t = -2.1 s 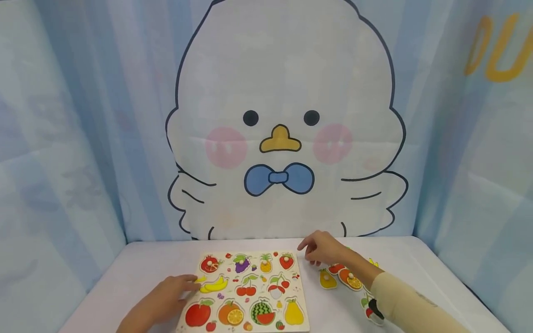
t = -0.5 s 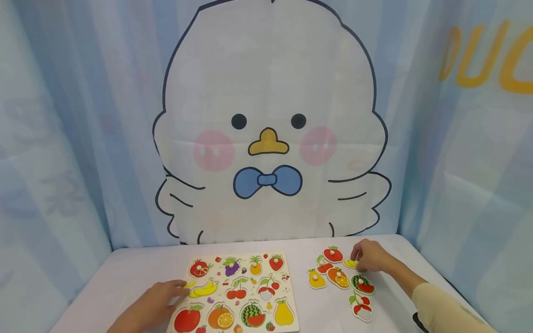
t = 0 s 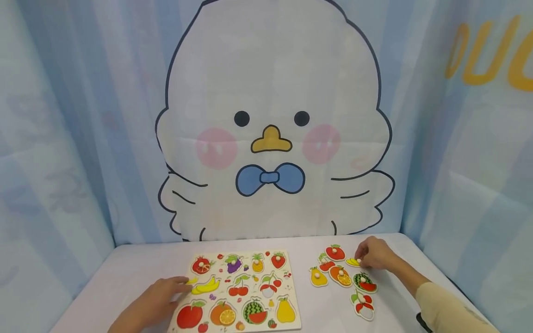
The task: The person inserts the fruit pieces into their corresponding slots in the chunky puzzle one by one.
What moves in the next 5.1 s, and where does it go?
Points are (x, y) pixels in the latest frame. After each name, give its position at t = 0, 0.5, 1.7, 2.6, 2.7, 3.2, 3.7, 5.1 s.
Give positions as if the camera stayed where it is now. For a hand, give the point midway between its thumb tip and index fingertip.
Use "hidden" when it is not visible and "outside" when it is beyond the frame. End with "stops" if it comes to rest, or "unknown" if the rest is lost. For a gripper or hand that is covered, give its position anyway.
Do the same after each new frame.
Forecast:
yellow banana puzzle piece: (355, 262) (352, 262) (305, 264) (263, 273) (259, 273) (240, 277) (228, 279) (206, 284)
right hand: (359, 260) (356, 259) (309, 260) (271, 268) (267, 269) (247, 274) (235, 276) (213, 279)

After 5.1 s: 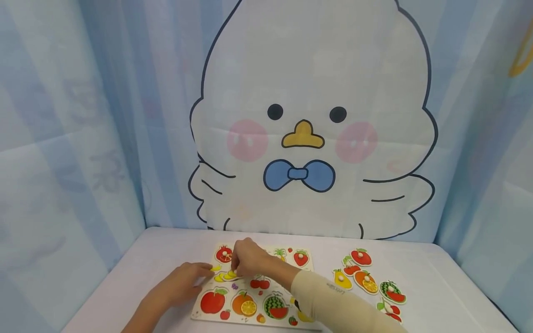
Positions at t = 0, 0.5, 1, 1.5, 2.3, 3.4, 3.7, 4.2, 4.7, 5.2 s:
right hand: (235, 270) (235, 269) (230, 272) (226, 273) (230, 273) (285, 252) (316, 250) (341, 260) (345, 263) (345, 262)

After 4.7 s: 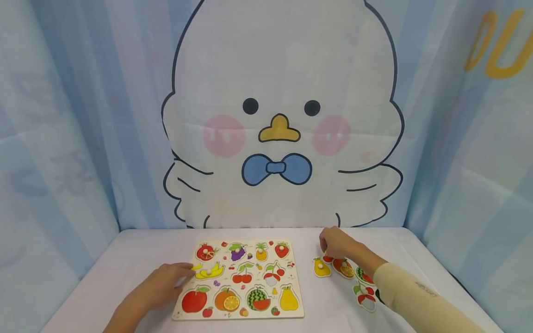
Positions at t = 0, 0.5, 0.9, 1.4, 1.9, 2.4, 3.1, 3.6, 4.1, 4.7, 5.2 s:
red cherry puzzle piece: (328, 259) (327, 258) (321, 251) (308, 256) (288, 268) (264, 273) (245, 276) stops
right hand: (324, 252) (324, 252) (318, 247) (304, 251) (285, 262) (261, 268) (244, 271) (240, 271) (239, 271) (242, 262) (269, 250)

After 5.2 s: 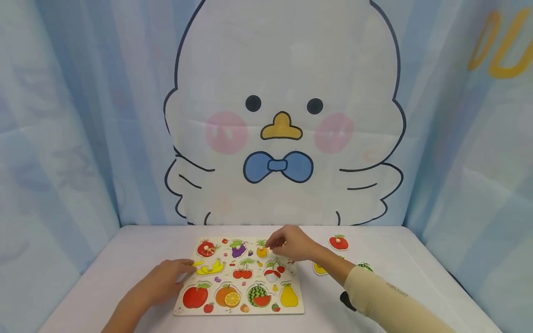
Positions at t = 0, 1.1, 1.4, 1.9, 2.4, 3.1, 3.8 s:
red and white lychee puzzle piece: (367, 292) (367, 292) (367, 292) (365, 297) (355, 289) (317, 279) (287, 276)
right hand: (270, 248) (359, 281) (363, 290) (364, 290) (353, 281) (316, 271) (290, 268)

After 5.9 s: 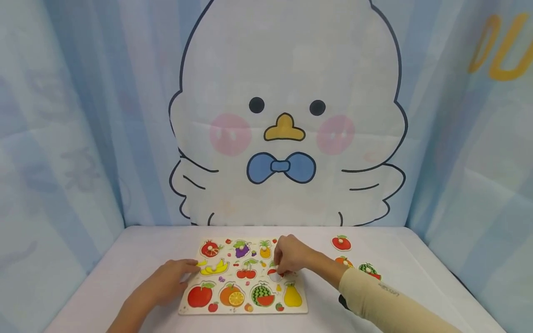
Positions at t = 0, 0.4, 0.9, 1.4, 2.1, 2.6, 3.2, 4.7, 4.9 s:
red apple puzzle piece: (341, 243) (341, 243) (341, 243) (341, 243) (341, 243) (339, 244) (340, 244) (301, 258) (294, 263)
right hand: (277, 269) (279, 268) (293, 254) (324, 244) (340, 242) (340, 241) (340, 241) (302, 254) (295, 259)

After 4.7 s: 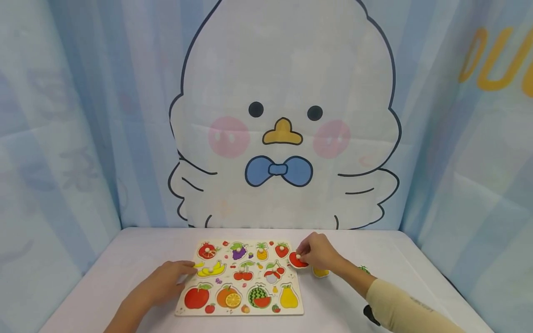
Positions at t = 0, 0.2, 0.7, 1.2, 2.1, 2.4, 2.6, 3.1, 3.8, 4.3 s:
red apple puzzle piece: (298, 260) (291, 265) (270, 276) (241, 287) (201, 295) (200, 297) stops
right hand: (299, 256) (292, 260) (271, 272) (243, 283) (205, 290) (203, 290) (200, 291) (198, 291) (209, 282) (259, 263)

